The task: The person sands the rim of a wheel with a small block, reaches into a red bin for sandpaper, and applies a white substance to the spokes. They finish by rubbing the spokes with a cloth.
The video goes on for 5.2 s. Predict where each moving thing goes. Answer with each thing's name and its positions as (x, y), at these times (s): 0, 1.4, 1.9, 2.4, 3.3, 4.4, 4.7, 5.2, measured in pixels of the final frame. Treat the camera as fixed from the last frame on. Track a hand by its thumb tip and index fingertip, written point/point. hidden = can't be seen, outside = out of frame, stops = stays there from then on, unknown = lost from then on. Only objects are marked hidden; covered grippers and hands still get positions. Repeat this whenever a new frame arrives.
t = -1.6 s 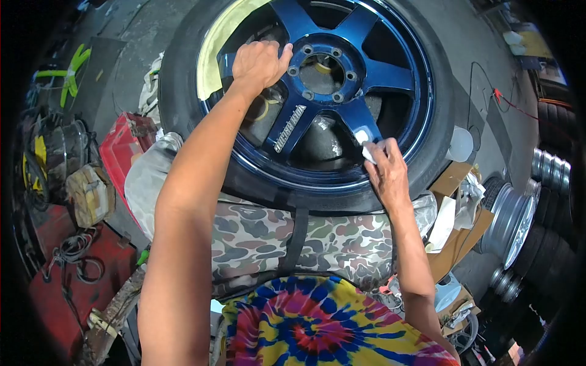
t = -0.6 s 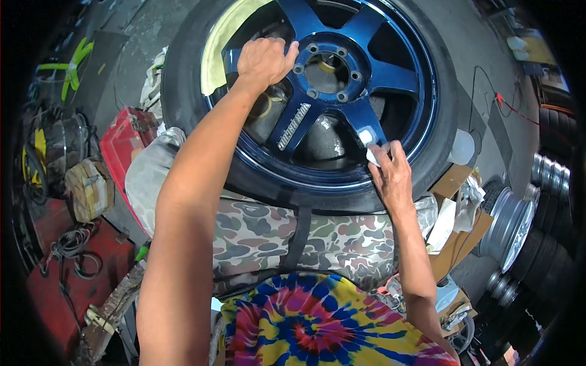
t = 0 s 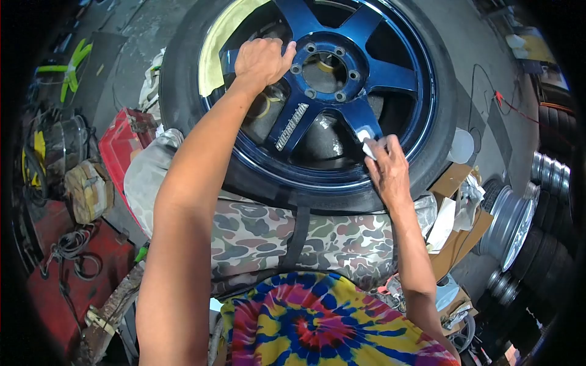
small white sanding block: (370, 149) (373, 149) (368, 152) (367, 151) (403, 156) (405, 153) (405, 152) (398, 150)
left hand: (294, 43)/(275, 49) (293, 43)/(276, 49) (294, 44)/(275, 47) (295, 43)/(276, 46) (326, 72)/(323, 59) (361, 152)/(363, 124) (365, 159)/(365, 131) (362, 152)/(363, 125)
right hand: (369, 160)/(370, 139) (368, 159)/(370, 139) (366, 161)/(367, 141) (365, 161)/(366, 140) (397, 144)/(401, 137) (400, 141)/(405, 142) (399, 141)/(404, 139) (392, 142)/(399, 133)

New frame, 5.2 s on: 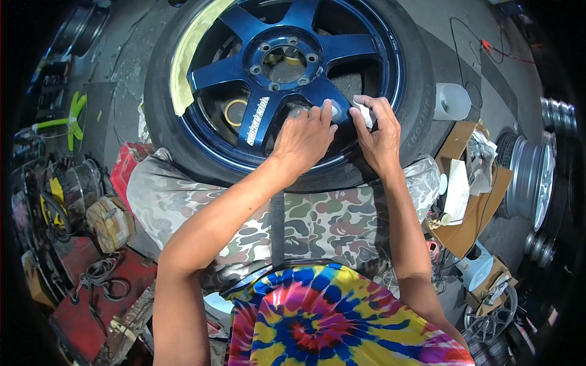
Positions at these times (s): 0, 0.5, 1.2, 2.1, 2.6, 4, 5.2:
small white sanding block: (363, 113) (362, 113) (361, 114) (361, 114) (360, 114) (358, 114) (333, 115)
left hand: (332, 127)/(325, 101) (337, 138)/(332, 114) (328, 134)/(328, 110) (329, 130)/(331, 109) (329, 126)/(332, 103) (334, 142)/(335, 110) (244, 61)/(226, 55)
right hand: (354, 107)/(359, 96) (353, 107)/(357, 96) (353, 109)/(357, 98) (352, 109)/(356, 97) (351, 110)/(355, 98) (351, 112)/(352, 98) (338, 123)/(333, 107)

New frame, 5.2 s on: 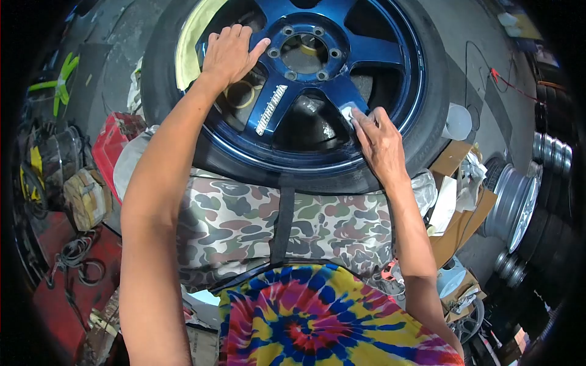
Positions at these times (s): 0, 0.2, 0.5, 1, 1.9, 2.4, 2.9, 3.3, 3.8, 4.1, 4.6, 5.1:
small white sanding block: (353, 118) (351, 122) (351, 121) (351, 120) (351, 114) (359, 127) (356, 128) (364, 124) (354, 124) (355, 125) (348, 122) (345, 117)
right hand: (357, 127)/(355, 110) (353, 130)/(350, 112) (354, 130)/(351, 112) (353, 129)/(351, 111) (355, 123)/(353, 107) (359, 131)/(358, 122) (357, 132)/(360, 118) (365, 130)/(368, 124) (355, 128)/(354, 115) (356, 128)/(355, 115) (349, 128)/(346, 117) (346, 125)/(344, 113)

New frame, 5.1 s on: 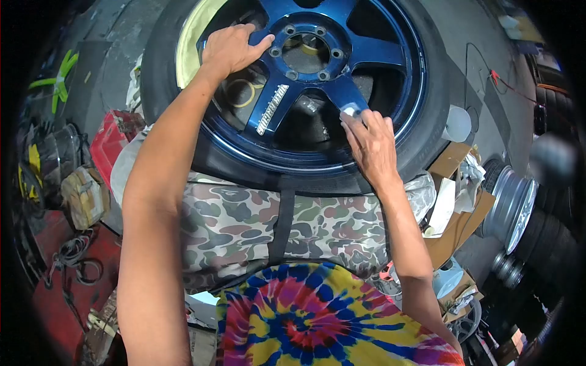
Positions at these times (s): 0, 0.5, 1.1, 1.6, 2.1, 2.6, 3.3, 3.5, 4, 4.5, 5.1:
right hand: (347, 126)/(345, 114) (355, 122)/(353, 110) (358, 126)/(357, 115) (354, 129)/(356, 120) (349, 130)/(351, 122) (352, 125)/(354, 122) (358, 127)/(357, 115) (358, 125)/(356, 110) (359, 126)/(357, 111) (359, 125)/(356, 109) (355, 122)/(351, 106)

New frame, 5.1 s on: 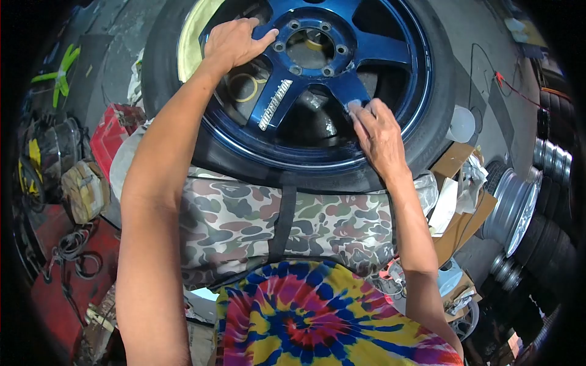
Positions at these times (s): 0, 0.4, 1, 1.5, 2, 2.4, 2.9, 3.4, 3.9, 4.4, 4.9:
small white sanding block: (352, 110) (355, 124) (353, 121) (348, 114) (353, 121) (348, 114) (349, 111) (352, 118) (352, 118) (347, 111) (348, 111)
right hand: (359, 119)/(356, 102) (358, 135)/(357, 117) (359, 132)/(354, 115) (354, 126)/(348, 107) (359, 133)/(355, 115) (354, 125)/(349, 108) (357, 125)/(353, 107) (359, 131)/(355, 112) (357, 129)/(355, 113) (353, 121)/(349, 105) (355, 122)/(351, 104)

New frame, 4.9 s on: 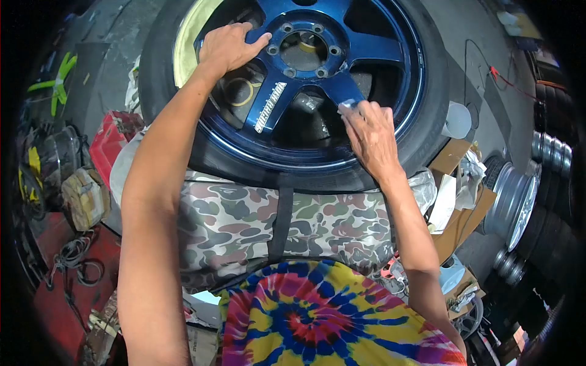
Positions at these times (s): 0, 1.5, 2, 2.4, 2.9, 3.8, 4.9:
small white sanding block: (342, 111) (345, 111) (350, 122) (343, 112) (348, 123) (402, 114) (401, 106)
left hand: (270, 34)/(247, 24) (269, 35)/(247, 26) (270, 37)/(248, 26) (270, 35)/(248, 24) (269, 35)/(246, 27) (354, 196)/(365, 158) (352, 142)/(359, 110)
right hand: (349, 122)/(345, 104) (348, 124)/(344, 105) (355, 132)/(351, 114) (352, 125)/(345, 107) (357, 134)/(351, 116) (398, 116)/(400, 101) (397, 104)/(399, 98)

